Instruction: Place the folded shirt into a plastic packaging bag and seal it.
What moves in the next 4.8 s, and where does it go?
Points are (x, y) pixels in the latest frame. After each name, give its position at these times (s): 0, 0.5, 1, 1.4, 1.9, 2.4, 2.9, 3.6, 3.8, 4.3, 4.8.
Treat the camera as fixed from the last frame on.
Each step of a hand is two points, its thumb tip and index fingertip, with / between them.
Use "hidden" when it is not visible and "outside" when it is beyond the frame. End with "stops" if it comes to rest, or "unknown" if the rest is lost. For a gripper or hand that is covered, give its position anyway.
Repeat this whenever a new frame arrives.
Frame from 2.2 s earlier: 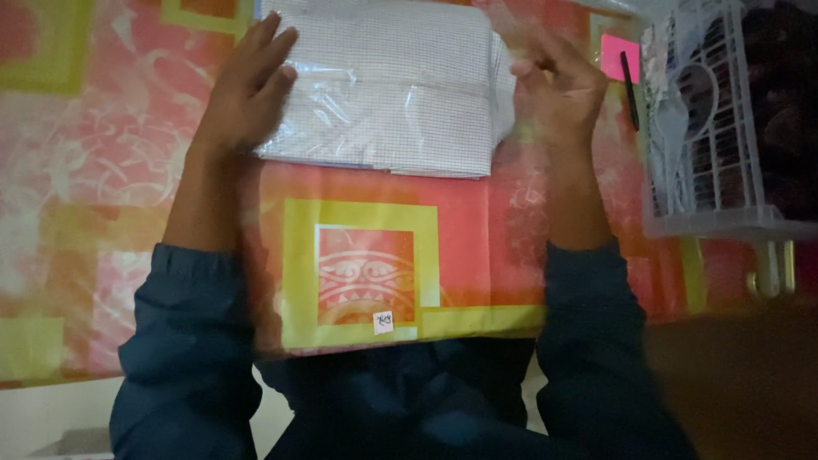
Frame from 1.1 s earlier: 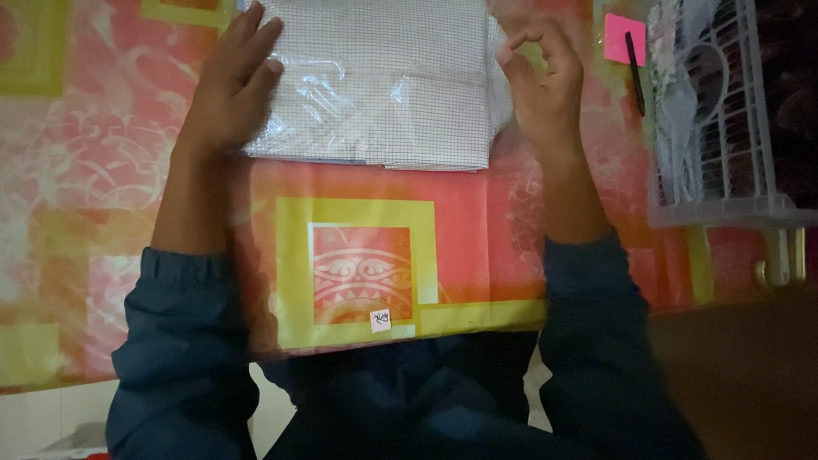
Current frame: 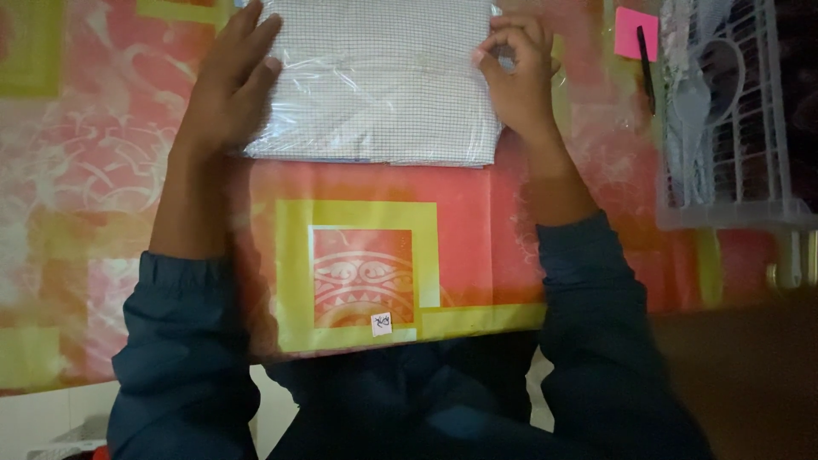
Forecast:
folded checked shirt in clear plastic bag: (377, 77) (377, 75) (370, 71) (371, 87) (363, 99) (366, 105) (359, 106) stops
piece of clear tape: hidden hidden hidden hidden hidden hidden hidden outside outside (274, 39) (259, 84)
left hand: (271, 62)/(271, 21) (268, 62)/(272, 23) (267, 65)/(268, 25) (281, 80)/(282, 43) (300, 99)/(306, 62) (301, 103)/(309, 68) (295, 104)/(299, 66) (298, 103)/(300, 65) (269, 88)/(275, 51) (218, 77)/(219, 93) (234, 79)/(232, 87)
right hand: (474, 56)/(482, 54) (492, 43)/(494, 33) (501, 35)/(497, 23) outside outside outside outside outside outside (281, 42)/(270, 30) (268, 82)/(253, 79)

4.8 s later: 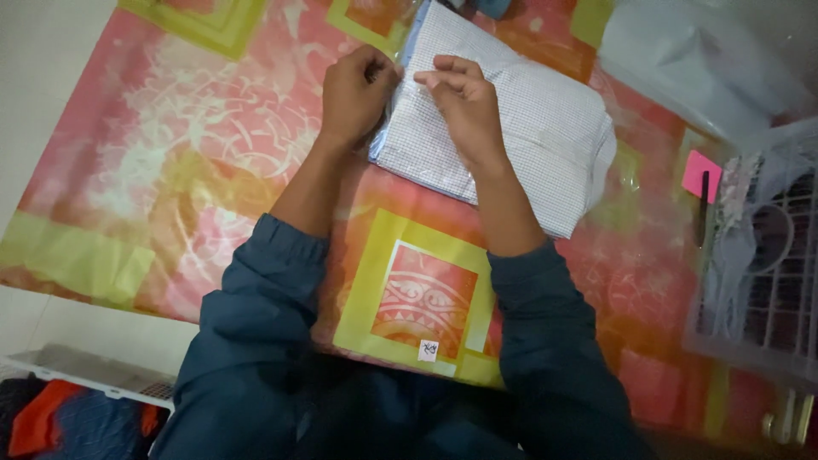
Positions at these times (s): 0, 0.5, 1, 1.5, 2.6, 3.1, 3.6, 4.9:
folded checked shirt in clear plastic bag: (492, 124) (493, 123) (495, 122) (496, 121) (496, 119) (492, 112) (500, 115) (426, 57)
left hand: (398, 68)/(391, 74) (398, 71)/(391, 77) (399, 55)/(390, 62) (392, 55)/(389, 60) (392, 78)/(384, 51) (371, 40)/(363, 24) (525, 217)/(525, 148) (489, 183)/(507, 130)
right hand: (431, 80)/(417, 74) (428, 88)/(414, 76) (422, 88)/(463, 21) (421, 70)/(447, 47) (437, 59)/(448, 54) (593, 111)/(610, 93) (586, 151)/(604, 122) (547, 160)/(566, 92)

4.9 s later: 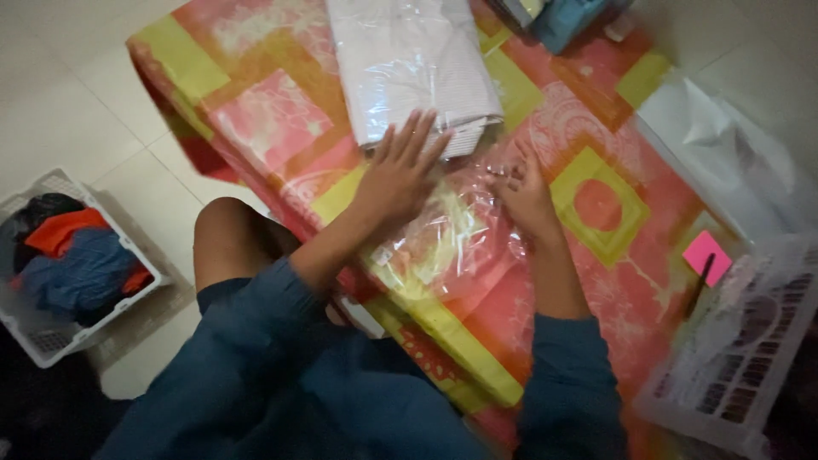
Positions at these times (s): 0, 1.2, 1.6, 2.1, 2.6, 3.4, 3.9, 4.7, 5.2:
folded checked shirt in clear plastic bag: (412, 57) (413, 60) (407, 70) (404, 72) (412, 90) (418, 108) (419, 105) (419, 93) (419, 88)
left hand: (437, 182)/(454, 134) (417, 281)/(431, 220) (410, 272)/(433, 239) (401, 298)/(436, 254) (403, 274)/(409, 246) (381, 262)/(387, 238) (382, 245)/(386, 237) (378, 251)/(375, 243) (378, 241)/(376, 231)
right hand: (487, 181)/(524, 137) (508, 225)/(508, 171) (528, 202)/(540, 162) (392, 315)/(388, 326) (433, 258)/(420, 228) (429, 229)/(432, 231) (422, 241)/(425, 236) (427, 236)/(428, 231) (423, 227)/(429, 226)

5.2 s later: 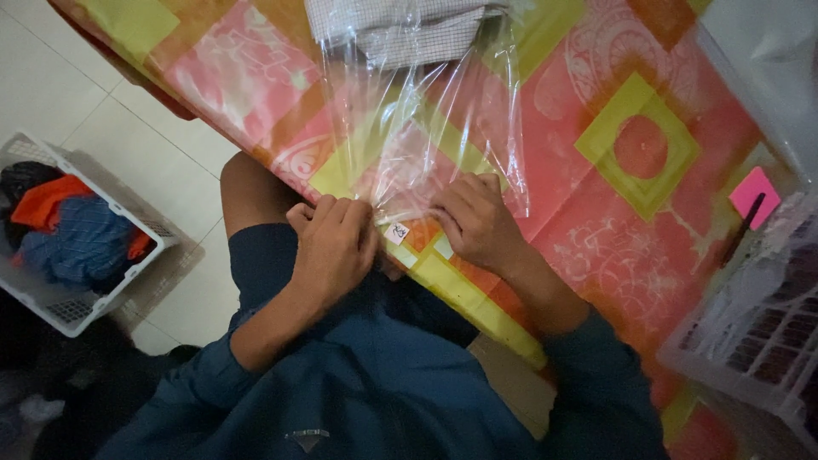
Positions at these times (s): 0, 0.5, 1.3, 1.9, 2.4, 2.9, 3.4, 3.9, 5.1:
folded checked shirt in clear plastic bag: (409, 20) (407, 8) (406, 6) (405, 23) (396, 32) (394, 28) (394, 23) (391, 27) (407, 3)
left hand: (372, 226)/(369, 216) (384, 231)/(385, 223) (386, 213)/(383, 205) (424, 208)/(424, 211) (428, 204)/(422, 207) (435, 202)/(427, 201) (433, 204)/(425, 205) (433, 203)/(422, 195) (420, 200)/(428, 190)
right hand: (425, 209)/(432, 206) (428, 219)/(435, 209) (427, 207)/(435, 203) (509, 216)/(507, 188) (501, 218)/(510, 187) (499, 179)/(513, 171) (509, 179)/(516, 178) (501, 181)/(503, 179) (432, 198)/(436, 186)

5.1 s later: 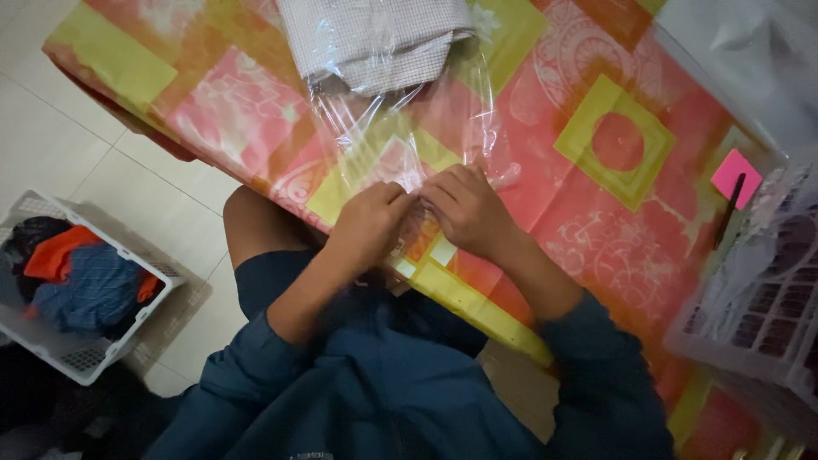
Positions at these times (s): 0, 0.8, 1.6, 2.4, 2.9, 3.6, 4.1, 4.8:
folded checked shirt in clear plastic bag: (374, 31) (374, 35) (372, 39) (369, 30) (368, 36) (368, 44) (364, 47) (360, 55)
left hand: (408, 208)/(414, 198) (376, 211)/(375, 209) (390, 209)/(396, 198) (397, 206)/(402, 203) (361, 206)/(361, 204) (369, 194)/(366, 176) (352, 191)/(354, 184) (363, 189)/(368, 167)
right hand: (417, 203)/(420, 193) (420, 207)/(425, 203) (430, 194)/(430, 194) (415, 213)/(416, 199) (400, 191)/(409, 193) (393, 187)/(401, 187) (379, 206)/(381, 171) (377, 175)/(370, 165)

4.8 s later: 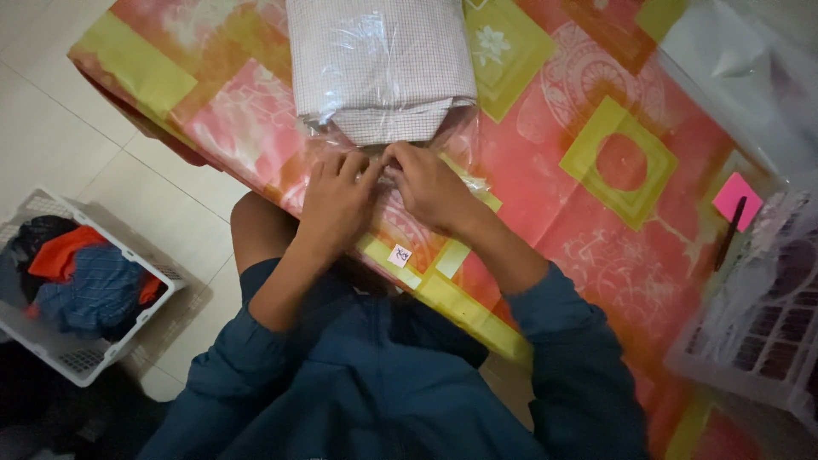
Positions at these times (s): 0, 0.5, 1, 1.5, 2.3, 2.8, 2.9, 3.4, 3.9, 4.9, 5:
folded checked shirt in clear plastic bag: (381, 56) (389, 53) (392, 51) (392, 54) (386, 28) (384, 22) (382, 22) (382, 24) (388, 32) (396, 4) outside
left hand: (377, 186)/(383, 165) (383, 156)/(378, 151) (375, 135)/(370, 146) (379, 155)/(375, 158) (373, 130)/(370, 127) (366, 111)/(363, 107) (365, 109)/(363, 105) (378, 110)/(365, 106) (376, 120)/(371, 99) (402, 114)/(395, 114) (403, 111)/(393, 113)
right hand: (392, 173)/(386, 162) (436, 157)/(440, 144) (455, 149)/(466, 145) (405, 164)/(412, 148) (402, 109)/(413, 107) (396, 110)/(400, 109) (398, 108)/(398, 110) (394, 108)/(394, 96) (447, 98)/(460, 84) (412, 113)/(409, 102) (415, 118)/(413, 91)

